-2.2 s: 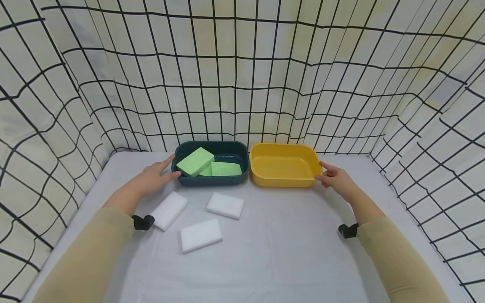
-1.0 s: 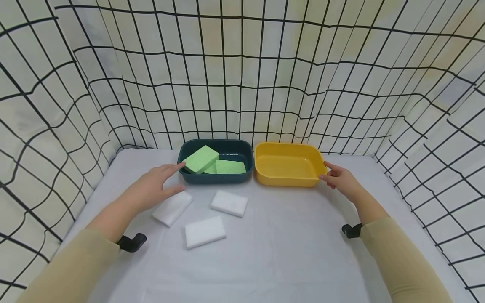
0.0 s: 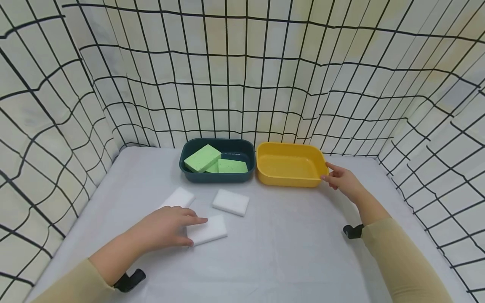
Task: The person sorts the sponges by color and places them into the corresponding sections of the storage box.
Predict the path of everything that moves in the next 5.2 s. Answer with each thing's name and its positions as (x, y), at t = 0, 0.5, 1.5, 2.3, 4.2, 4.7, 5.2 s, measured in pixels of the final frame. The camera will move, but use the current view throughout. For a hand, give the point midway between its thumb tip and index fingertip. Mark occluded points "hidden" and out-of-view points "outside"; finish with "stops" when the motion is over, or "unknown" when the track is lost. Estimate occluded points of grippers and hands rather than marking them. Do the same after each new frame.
white sponge: (207, 230) (207, 230) (212, 212) (250, 174) (280, 170) stops
left hand: (191, 232) (190, 235) (193, 217) (230, 180) (263, 165) (269, 164) (263, 169)

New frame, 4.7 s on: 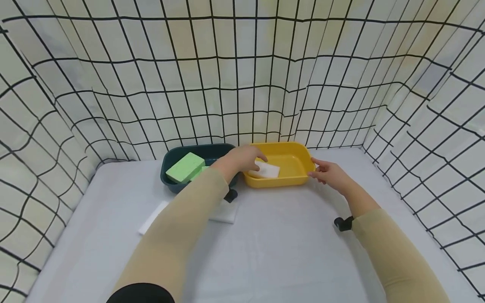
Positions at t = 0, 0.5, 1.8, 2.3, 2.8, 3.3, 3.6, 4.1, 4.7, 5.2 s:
white sponge: (223, 213) (223, 213) (223, 213) (218, 211) (217, 211) (218, 211) (218, 211) (221, 210) (226, 197) (246, 179)
left hand: (254, 166) (248, 171) (199, 208) (197, 209) (198, 208) (199, 206) (200, 207) (201, 208) (206, 198) (227, 181)

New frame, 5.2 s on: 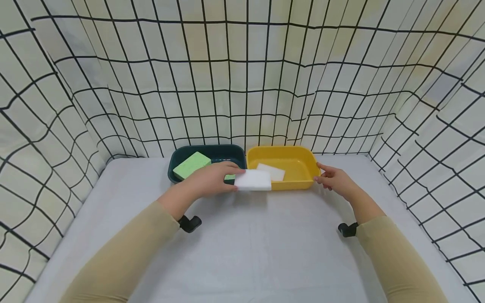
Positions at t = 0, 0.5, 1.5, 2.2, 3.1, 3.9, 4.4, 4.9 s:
white sponge: (252, 180) (276, 167) (287, 172) stops
left hand: (233, 181) (257, 168) (271, 170) (272, 165) (258, 162) (202, 192) (162, 205) (154, 216)

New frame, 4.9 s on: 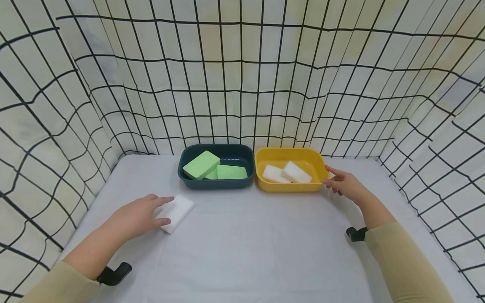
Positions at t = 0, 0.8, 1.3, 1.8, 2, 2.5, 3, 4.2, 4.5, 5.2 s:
white sponge: (175, 213) (175, 212) (176, 211) (183, 201) (189, 197) (215, 189) (250, 171) (277, 164) stops
left hand: (164, 212) (167, 220) (166, 218) (169, 209) (174, 206) (200, 196) (235, 177) (263, 168) (263, 171) (262, 167)

